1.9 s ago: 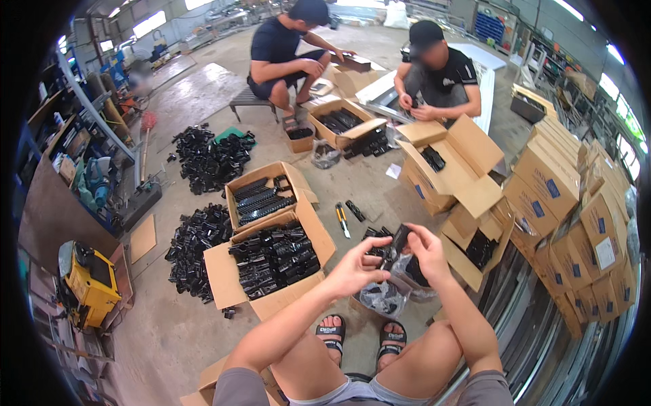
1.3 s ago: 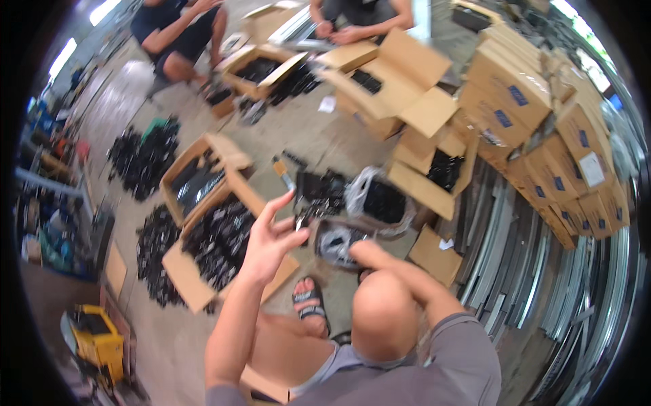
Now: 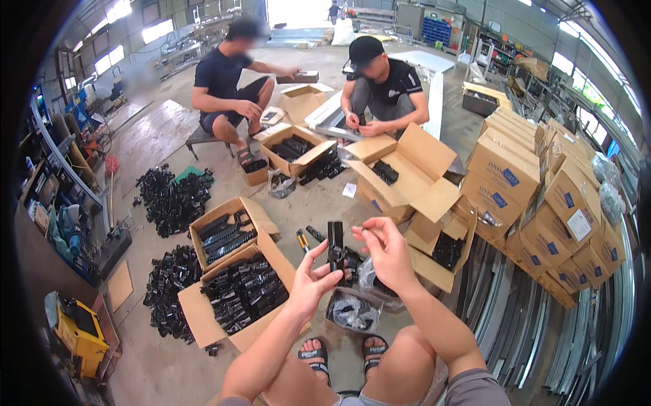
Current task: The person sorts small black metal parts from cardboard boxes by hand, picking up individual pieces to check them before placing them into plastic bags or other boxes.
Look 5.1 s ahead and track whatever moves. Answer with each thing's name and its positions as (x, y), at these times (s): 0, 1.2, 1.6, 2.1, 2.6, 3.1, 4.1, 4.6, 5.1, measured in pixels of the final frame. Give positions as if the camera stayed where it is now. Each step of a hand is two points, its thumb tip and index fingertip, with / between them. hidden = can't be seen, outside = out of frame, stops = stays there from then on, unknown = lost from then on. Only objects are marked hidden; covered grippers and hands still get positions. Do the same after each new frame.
black metal pipe joint clamp: (336, 247) (346, 255) (345, 256) (347, 256) (347, 258) (348, 259) (347, 276) (341, 265) (342, 275)
small metal nut: (363, 229) (356, 250) (355, 251) (356, 251) hidden hidden hidden hidden hidden
left hand: (341, 274)/(326, 244) (349, 284)/(336, 248) (349, 283)/(336, 248) (350, 284)/(337, 249) (349, 286)/(337, 249) (349, 287)/(337, 250) (343, 291)/(350, 261) (329, 262)/(346, 272) (346, 290)/(349, 279)
right hand: (367, 232)/(366, 228) (358, 253)/(358, 246) (359, 253)/(360, 246) (360, 251)/(358, 249) (359, 256)/(362, 257) (362, 256)/(364, 255) (367, 251)/(361, 261) (347, 269)/(355, 262) (346, 264)/(343, 258)

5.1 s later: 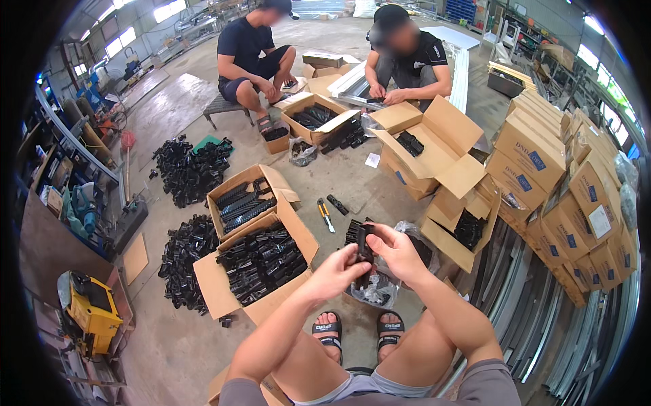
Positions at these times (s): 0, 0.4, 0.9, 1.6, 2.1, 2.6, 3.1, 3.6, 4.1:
black metal pipe joint clamp: (364, 247) (366, 248) (372, 247) (372, 248) (375, 248) (364, 252) (356, 262) (359, 262) (367, 260)
left hand: (368, 263)/(370, 251) (364, 267)/(360, 250) (372, 275)/(367, 245) (368, 277)/(368, 240) (371, 279)/(371, 243) (356, 276)/(363, 237) (349, 280)/(360, 245) (351, 285)/(363, 249) (357, 278)/(367, 248)
right hand: (369, 236)/(366, 229) (371, 242)/(366, 236) (382, 236)/(376, 230) (381, 240)/(378, 227) (384, 238)/(381, 230) (415, 237)/(413, 240) (420, 261)/(420, 261) (417, 255)/(417, 253) (412, 233)/(410, 232)

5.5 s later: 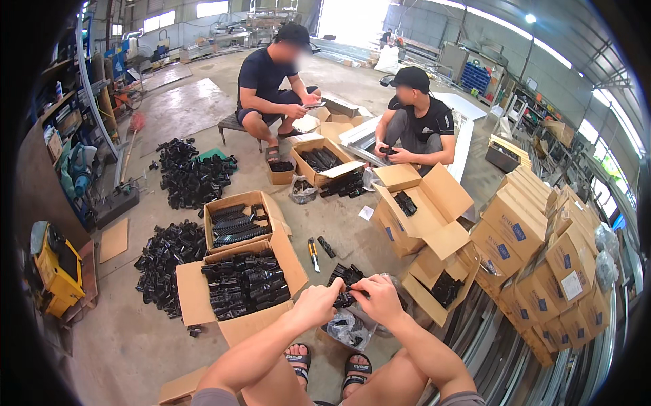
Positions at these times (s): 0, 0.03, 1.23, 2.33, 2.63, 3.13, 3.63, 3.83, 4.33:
black metal pipe joint clamp: (346, 297) (346, 298) (348, 274) (352, 280) (351, 272) (360, 267) (362, 268) (364, 268) (368, 271)
left hand: (332, 308)/(339, 289) (332, 309)/(338, 289) (343, 295)/(341, 268) (351, 292)/(346, 271) (350, 287)/(346, 266) (358, 283)/(353, 261) (360, 286)/(354, 261) (362, 286)/(357, 260) (365, 292)/(362, 265)
right hand: (354, 293)/(357, 288) (353, 293)/(356, 288) (350, 338)/(351, 337) (346, 345)/(348, 345) (355, 340)/(353, 339) (399, 281)/(392, 276) (381, 266)/(382, 259) stops

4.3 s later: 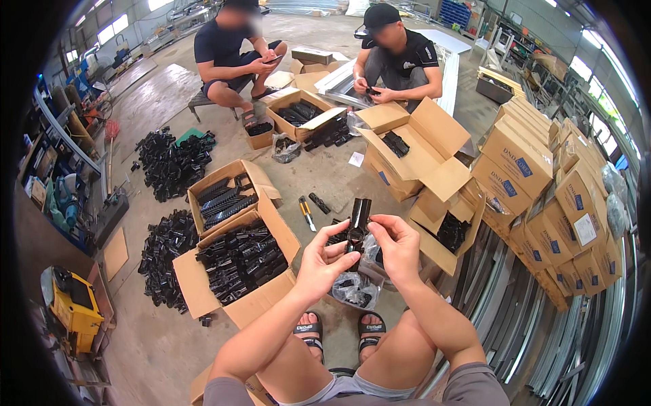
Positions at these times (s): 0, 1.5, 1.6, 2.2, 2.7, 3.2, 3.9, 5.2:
black metal pipe joint clamp: (357, 230) (359, 236) (360, 240) (366, 247) (230, 241) hidden hidden hidden
left hand: (356, 256)/(349, 224) (356, 263)/(350, 229) (358, 265)/(352, 229) (356, 267)/(364, 235) (225, 256)/(224, 233) (199, 250)/(190, 240) (338, 253)/(341, 249) (324, 258)/(323, 251)
right hand: (371, 224)/(372, 218) (374, 232)/(375, 233) (374, 233)/(376, 237) (387, 226)/(389, 250) (385, 231)/(384, 252) (370, 236)/(369, 255) (400, 241)/(397, 257) (398, 242)/(397, 257)

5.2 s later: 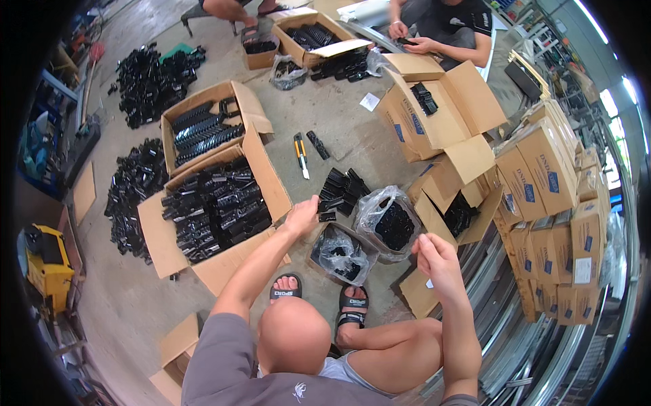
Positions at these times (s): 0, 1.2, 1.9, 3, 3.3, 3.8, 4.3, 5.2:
black metal pipe joint clamp: (310, 218) (382, 257) (397, 252) (399, 259) (393, 252) (370, 247) (373, 245) (378, 261)
left hand: (316, 212)/(316, 203) (383, 235)/(388, 245) (391, 289)/(387, 232) (387, 289)/(397, 256) (369, 282)/(380, 246) (351, 274)/(361, 237) (349, 266)/(360, 234) (348, 274)/(362, 247)
right hand: (426, 234)/(418, 251) (421, 242)/(405, 244) (418, 224)/(403, 230) (419, 240)/(410, 255) (435, 235)/(413, 234) (401, 233)/(404, 233) (408, 221)/(408, 219) (393, 261)/(393, 257)

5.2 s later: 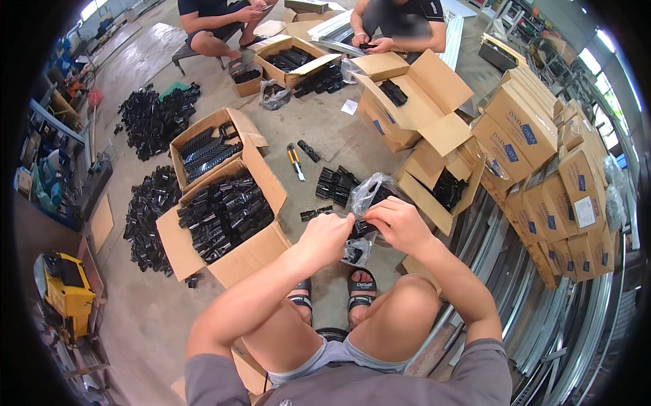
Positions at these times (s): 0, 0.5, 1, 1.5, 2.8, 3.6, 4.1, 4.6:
black metal pipe joint clamp: (361, 226) (355, 217) (351, 192) (359, 196) (363, 194) (367, 193) (350, 185) (355, 192)
left hand: (339, 245)/(347, 220) (337, 239)/(352, 205) (338, 224)/(348, 174) (350, 226)/(352, 172) (363, 226)/(356, 175) (366, 224)/(358, 175) (351, 212)/(338, 168) (353, 220)/(345, 172)
right hand: (372, 222)/(370, 218) (375, 209)/(373, 207) (376, 177)/(369, 186) (376, 182)/(364, 179) (371, 180)/(364, 178) (381, 179)/(370, 176) (395, 178)/(385, 172) (388, 184)/(380, 170)

